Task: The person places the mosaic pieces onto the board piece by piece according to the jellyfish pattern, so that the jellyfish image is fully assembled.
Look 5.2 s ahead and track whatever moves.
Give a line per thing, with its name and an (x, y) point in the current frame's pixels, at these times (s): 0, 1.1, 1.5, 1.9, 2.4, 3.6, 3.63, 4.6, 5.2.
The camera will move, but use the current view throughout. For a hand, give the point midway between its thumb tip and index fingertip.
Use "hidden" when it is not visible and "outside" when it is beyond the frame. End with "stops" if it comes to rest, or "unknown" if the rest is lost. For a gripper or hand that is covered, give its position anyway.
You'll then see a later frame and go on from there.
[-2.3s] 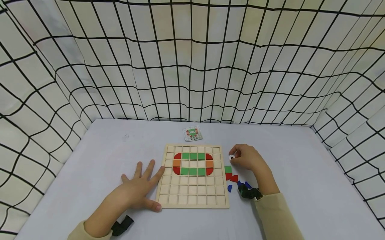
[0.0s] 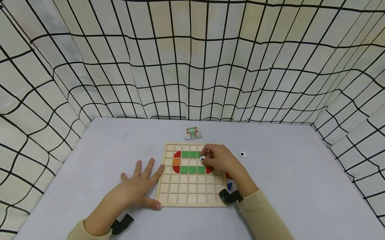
white googly eye piece: (243, 154) hidden hidden hidden (242, 154) (225, 153) (224, 153) (194, 155) (186, 161)
right hand: (195, 159) (211, 153) (224, 150) (230, 151) (234, 153) (217, 151) (216, 151) (184, 153) (176, 160)

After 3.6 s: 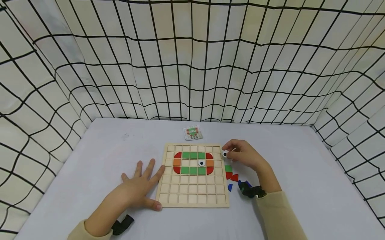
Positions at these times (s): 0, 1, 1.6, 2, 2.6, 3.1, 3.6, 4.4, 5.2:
white googly eye piece: (225, 154) (194, 155) (186, 162) stops
green square tile: (228, 168) (228, 168) (228, 168) (228, 168) (228, 168) (228, 168) (228, 168) (228, 168) (216, 168)
right hand: (217, 151) (185, 154) (177, 161) (176, 161) (191, 157) (217, 157) (222, 168) (222, 168) (209, 166)

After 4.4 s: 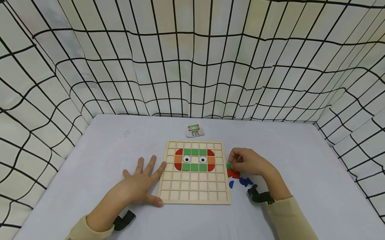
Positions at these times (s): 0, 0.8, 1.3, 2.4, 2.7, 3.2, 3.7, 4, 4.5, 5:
green square tile: (229, 165) (217, 166) (202, 170) (193, 176) stops
right hand: (224, 165) (210, 163) (195, 166) (188, 172) (189, 174) (211, 163) (229, 160) (228, 165) (226, 170) (228, 170)

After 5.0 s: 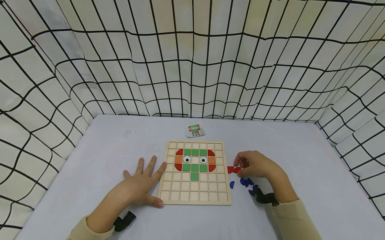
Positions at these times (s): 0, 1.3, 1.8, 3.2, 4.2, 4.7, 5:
red quarter-circle tile: (237, 170) (231, 164) (227, 163) (204, 176) stops
right hand: (228, 170) (223, 162) (218, 163) (197, 176) (198, 180) (211, 163) (223, 158)

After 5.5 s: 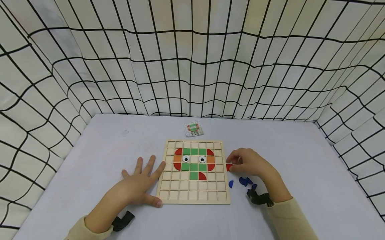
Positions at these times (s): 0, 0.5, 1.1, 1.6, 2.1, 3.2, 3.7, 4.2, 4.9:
red quarter-circle tile: (229, 167) (230, 167) (231, 161) (227, 154) (218, 157) (186, 170) (183, 176) stops
right hand: (221, 166) (222, 168) (221, 162) (216, 155) (210, 154) (179, 168) (175, 176) (176, 178) (205, 164)

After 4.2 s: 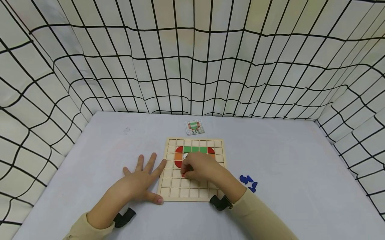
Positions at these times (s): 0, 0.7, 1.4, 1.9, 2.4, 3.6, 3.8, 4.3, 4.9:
blue semicircle tile: hidden hidden hidden hidden (244, 175) (241, 169) (236, 169) (227, 170) (212, 174)
cluster of blue semicircle tiles: (249, 183) (249, 183) (249, 183) (244, 179) (240, 179) (240, 179) (240, 179) (240, 179) hidden
right hand: (177, 175) (206, 162) (238, 174) (234, 178) (235, 179) (233, 169) (229, 169) (217, 168) (205, 173)

